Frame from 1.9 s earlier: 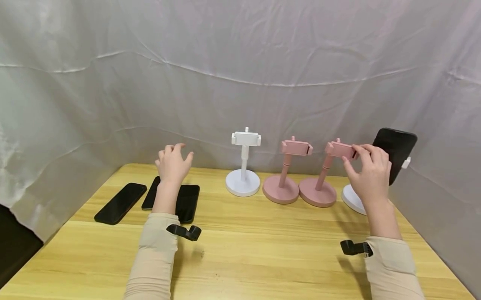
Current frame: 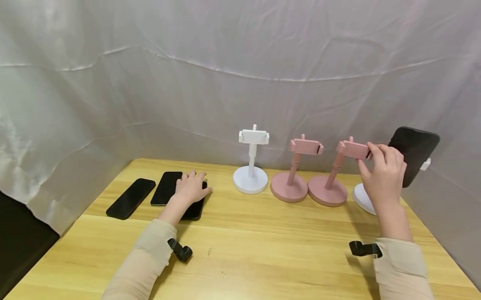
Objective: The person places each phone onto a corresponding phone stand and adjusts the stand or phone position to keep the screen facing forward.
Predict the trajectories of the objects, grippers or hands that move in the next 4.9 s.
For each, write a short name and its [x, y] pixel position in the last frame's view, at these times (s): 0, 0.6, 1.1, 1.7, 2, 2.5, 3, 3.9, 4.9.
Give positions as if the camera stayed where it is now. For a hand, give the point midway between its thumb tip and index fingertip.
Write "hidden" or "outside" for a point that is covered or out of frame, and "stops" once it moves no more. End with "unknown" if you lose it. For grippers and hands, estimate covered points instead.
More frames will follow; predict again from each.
black smartphone: [194, 201] [193, 201] [194, 201] [194, 201] [195, 202] [195, 201] [195, 197] [196, 191] [191, 184]
left hand: [210, 181] [209, 185] [209, 185] [209, 186] [208, 186] [210, 184] [211, 179] [210, 173] [205, 167]

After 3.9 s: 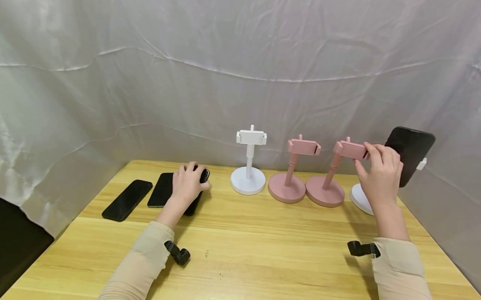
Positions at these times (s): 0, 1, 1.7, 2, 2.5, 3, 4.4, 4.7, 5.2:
black smartphone: [193, 192] [188, 185] [188, 182] [190, 179] [192, 177] [195, 175] [210, 179] [215, 181] [225, 188]
left hand: [208, 174] [202, 168] [203, 163] [204, 160] [206, 157] [209, 155] [226, 160] [232, 165] [242, 173]

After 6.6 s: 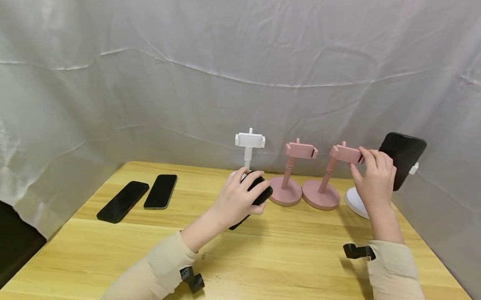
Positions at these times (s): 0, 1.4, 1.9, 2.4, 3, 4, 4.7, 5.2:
black smartphone: [247, 199] [281, 189] [290, 188] [304, 185] [311, 182] [326, 177] [336, 175] [341, 171]
left hand: [268, 191] [303, 178] [311, 177] [326, 172] [332, 168] [347, 162] [357, 160] [363, 158]
right hand: [358, 156] [359, 157] [359, 157] [359, 157] [360, 157] [362, 158] [366, 159] [369, 160]

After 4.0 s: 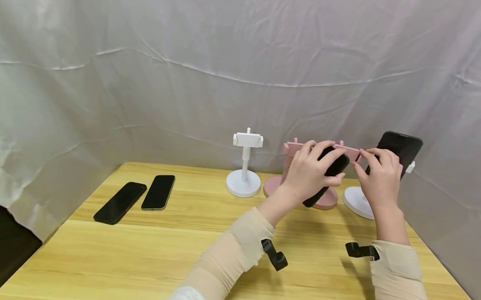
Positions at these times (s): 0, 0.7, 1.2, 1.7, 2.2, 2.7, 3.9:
black smartphone: [324, 176] [334, 174] [339, 170] [343, 163] [348, 160] [352, 159] [354, 155]
left hand: [345, 161] [355, 159] [361, 157] [365, 149] [369, 145] [373, 143] [374, 137]

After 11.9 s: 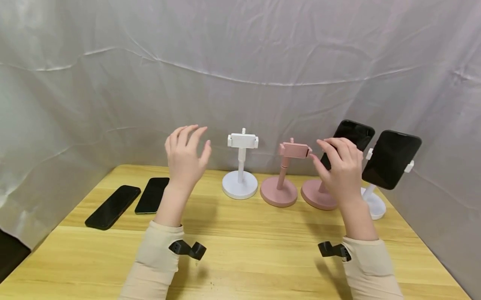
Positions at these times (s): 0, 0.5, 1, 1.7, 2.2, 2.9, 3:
left hand: [208, 135] [190, 137] [176, 147] [170, 162] [167, 170] [166, 178] [165, 178]

